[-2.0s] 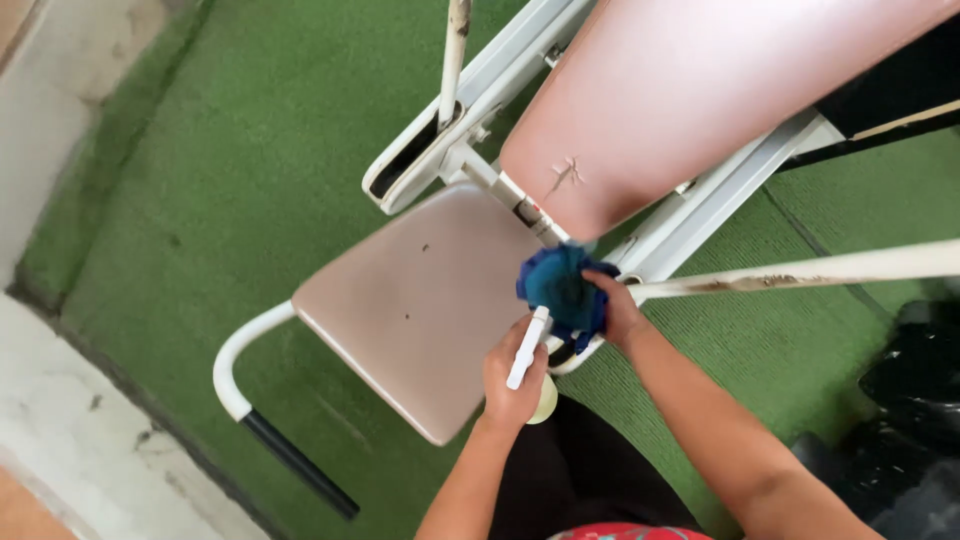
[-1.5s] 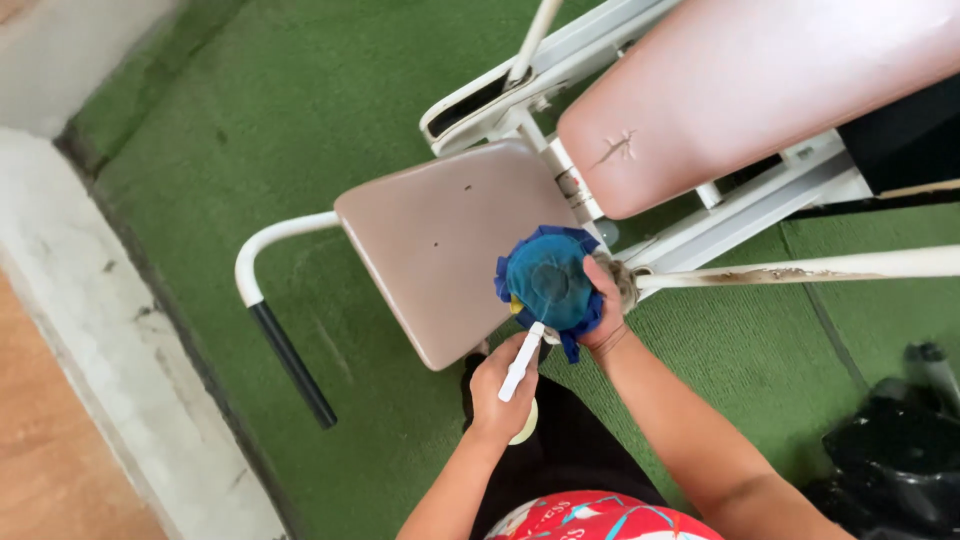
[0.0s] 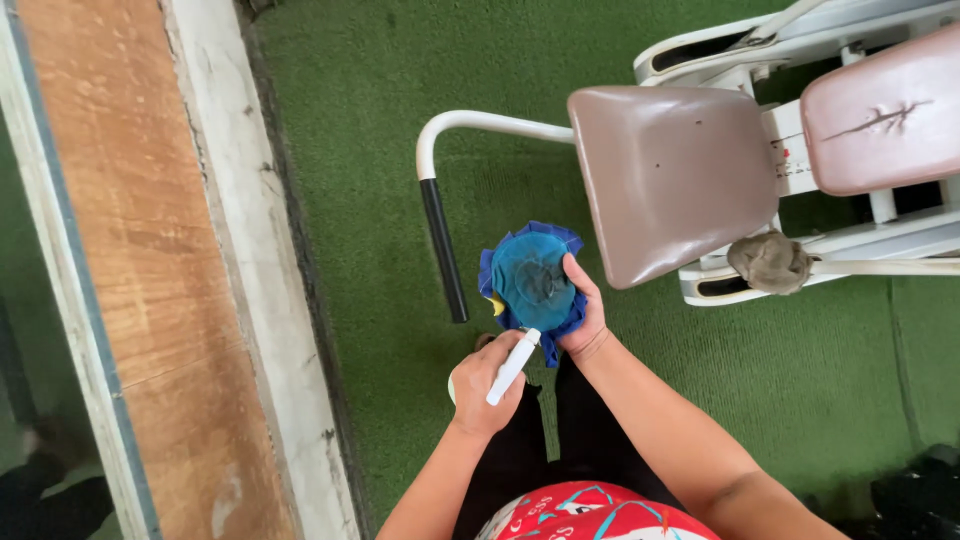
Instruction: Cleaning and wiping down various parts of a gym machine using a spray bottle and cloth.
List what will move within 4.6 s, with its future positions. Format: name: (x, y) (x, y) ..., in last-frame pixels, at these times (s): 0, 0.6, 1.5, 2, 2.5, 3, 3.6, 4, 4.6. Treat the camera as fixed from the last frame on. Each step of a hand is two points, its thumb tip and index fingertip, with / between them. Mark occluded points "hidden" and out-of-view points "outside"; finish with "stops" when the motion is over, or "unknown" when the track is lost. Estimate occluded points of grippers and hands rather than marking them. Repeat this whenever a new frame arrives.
pale spray bottle with white nozzle: (502, 375) (419, 327) (342, 174) (365, 78) (387, 34) (447, 134) (493, 235) (526, 215) (490, 206)
blue cleaning cloth: (533, 282) (475, 247) (506, 232) (524, 254) (466, 283) (451, 374) (469, 414) (446, 349) (454, 254)
left hand: (514, 361)/(521, 334) (435, 314)/(437, 288) (357, 167)/(366, 147) (376, 71)/(385, 58) (396, 39)/(418, 27) (460, 142)/(486, 141) (503, 242)/(527, 250) (528, 221)/(546, 234) (489, 211)/(501, 220)
right hand: (569, 252)/(527, 248) (511, 216)/(478, 210) (541, 225)/(523, 213) (552, 261)/(543, 242) (486, 304)/(492, 283) (458, 394)/(464, 385) (477, 440)/(489, 424) (454, 357)/(459, 348) (450, 225)/(470, 248)

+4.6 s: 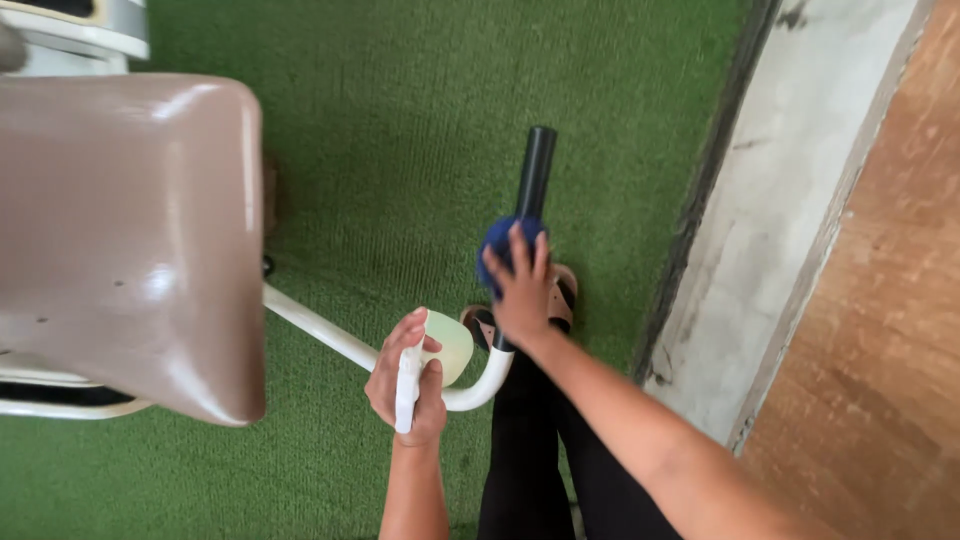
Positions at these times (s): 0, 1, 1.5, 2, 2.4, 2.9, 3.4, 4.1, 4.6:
pale spray bottle with white nozzle: (430, 364) (466, 287) (471, 267) (477, 268) (481, 286) (467, 345) (431, 415) (402, 500) (399, 505)
blue cleaning cloth: (510, 249) (512, 244) (503, 149) (536, 163) (510, 221) (516, 214) (494, 357) (504, 335) (473, 402)
left hand: (436, 352)/(421, 330) (471, 283)/(461, 258) (479, 264)/(466, 239) (486, 262)/(473, 238) (488, 279)/(476, 254) (475, 337)/(458, 313) (439, 406)/(430, 383) (418, 491)/(418, 468) (416, 499)/(418, 475)
right hand: (498, 292)/(484, 249) (494, 288)/(492, 229) (519, 148)/(510, 145) (528, 153)/(517, 159) (496, 255)/(508, 192) (483, 252)/(496, 215) (474, 369)/(514, 340) (530, 308)/(503, 310) (445, 410)/(479, 394)

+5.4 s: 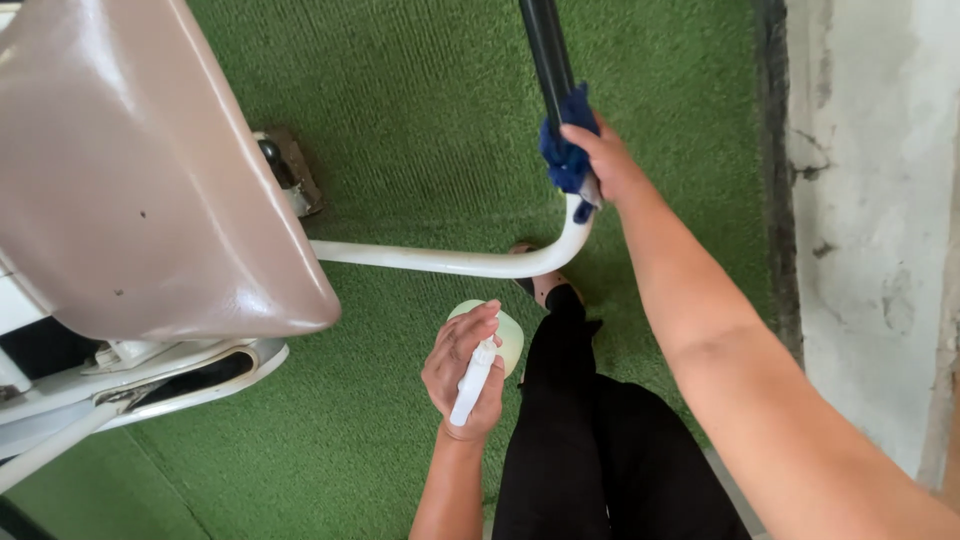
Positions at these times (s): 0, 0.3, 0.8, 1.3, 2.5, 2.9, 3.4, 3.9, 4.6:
pale spray bottle with white nozzle: (483, 360) (479, 375) (449, 473) (412, 462) (366, 369) (418, 397) (449, 401) (387, 377) (406, 385)
blue cleaning cloth: (570, 147) (574, 224) (549, 256) (496, 272) (425, 275) (465, 263) (527, 255) (420, 253) (424, 257)
left hand: (497, 347)/(492, 322) (495, 363)/(488, 339) (464, 455)/(454, 432) (423, 450)/(415, 428) (388, 363)/(387, 342) (438, 392)/(443, 369) (479, 392)/(476, 371) (406, 367)/(405, 347) (426, 377)/(424, 356)
right hand: (561, 132)/(564, 113) (577, 209)/(569, 191) (543, 272)/(591, 228) (516, 290)/(498, 256) (379, 271)/(392, 259) (469, 287)/(491, 260) (544, 268)/(506, 264) (432, 276)/(401, 262) (433, 276)/(440, 251)

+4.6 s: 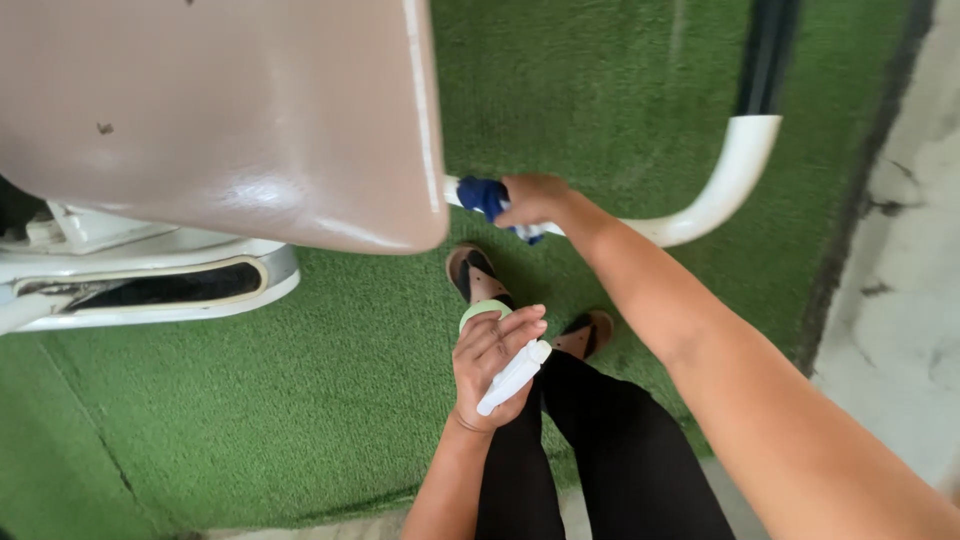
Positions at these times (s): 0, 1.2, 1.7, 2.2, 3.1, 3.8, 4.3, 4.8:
pale spray bottle with white nozzle: (504, 360) (623, 414) (439, 334) (418, 357) outside outside outside outside
blue cleaning cloth: (489, 201) (632, 232) (471, 182) (494, 226) (507, 435) outside outside outside
left hand: (532, 354)/(539, 326) (662, 409)/(683, 374) (469, 327)/(474, 296) (451, 348)/(454, 317) outside outside outside outside
right hand: (498, 226)/(508, 198) (646, 237)/(633, 210) (463, 210)/(463, 185) (450, 215)/(462, 186) (547, 494)/(521, 367) outside unknown

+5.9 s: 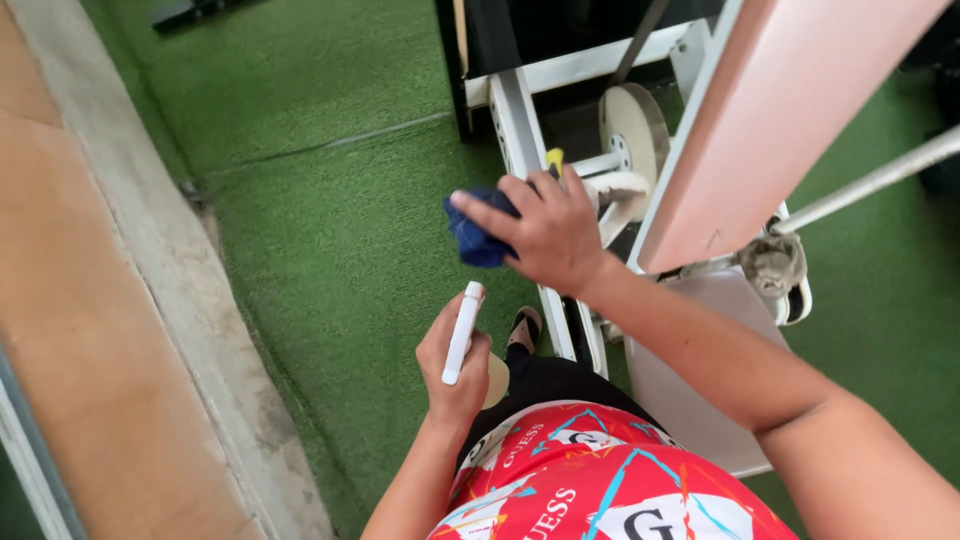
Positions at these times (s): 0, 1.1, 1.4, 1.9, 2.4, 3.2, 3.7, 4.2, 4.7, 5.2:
pale spray bottle with white nozzle: (470, 349) (483, 336) (489, 342) (532, 331) (533, 331) (535, 320) (539, 316) (543, 310) (529, 323) (505, 361)
blue cleaning cloth: (485, 225) (534, 198) (496, 193) (601, 236) (630, 172) (638, 179) (630, 196) (646, 198) (594, 263) (646, 205)
left hand: (478, 333)/(471, 290) (488, 321)/(478, 280) (492, 326)/(485, 283) (538, 320)/(546, 279) (540, 323)/(551, 280) (542, 314)/(551, 275) (546, 312)/(557, 272) (551, 309)/(561, 272) (534, 319)/(546, 284) (510, 360)/(525, 323)
right hand: (488, 245)/(457, 199) (516, 234)/(509, 191) (483, 210)/(518, 202) (624, 200)/(602, 205) (668, 162)/(635, 146) (617, 200)/(649, 162) (611, 216)/(609, 172) (684, 189)/(656, 166) (624, 248)/(618, 233) (635, 164)/(610, 180)

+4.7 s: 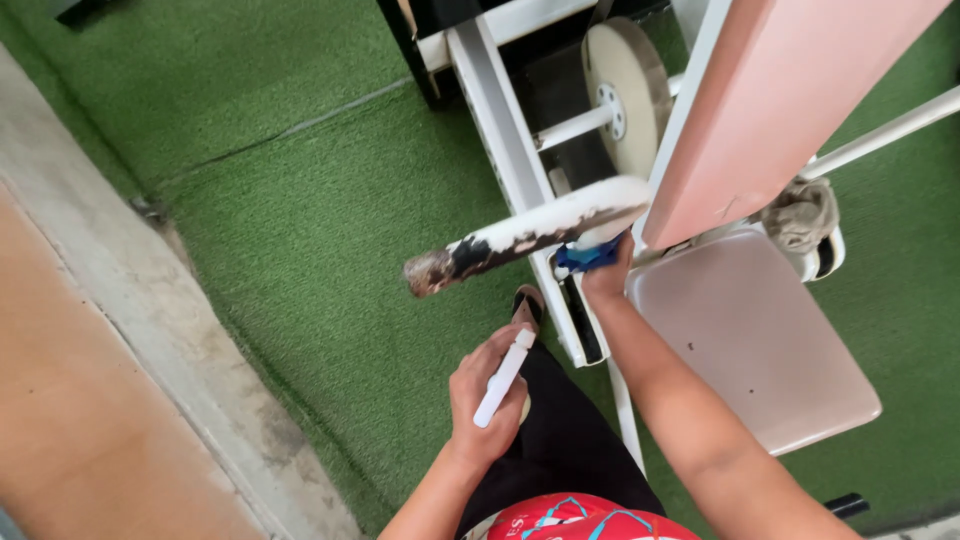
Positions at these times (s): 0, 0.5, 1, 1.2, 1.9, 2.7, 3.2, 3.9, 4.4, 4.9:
pale spray bottle with white nozzle: (506, 386) (482, 438) (496, 399) (501, 375) (524, 363) (545, 333) (560, 340) (562, 357) (527, 360) (480, 367)
blue cleaning cloth: (588, 255) (643, 207) (597, 227) (584, 233) (614, 211) (567, 258) (586, 286) (593, 318) (567, 301) (509, 268)
left hand: (513, 378)/(522, 333) (489, 432)/(501, 387) (502, 391)/(515, 353) (507, 369)/(517, 334) (529, 362)/(541, 329) (552, 331)/(554, 302) (566, 334)/(564, 304) (565, 350)/(563, 324) (531, 354)/(527, 325) (483, 360)/(479, 331)
right hand: (622, 234)/(613, 216) (624, 156)/(593, 176) (596, 222)/(624, 198) (590, 249)/(624, 223) (633, 208)/(656, 167) (555, 258)/(576, 243) (587, 291)/(596, 274) (599, 335)/(604, 307) (547, 317)/(534, 298) (518, 259)/(510, 240)

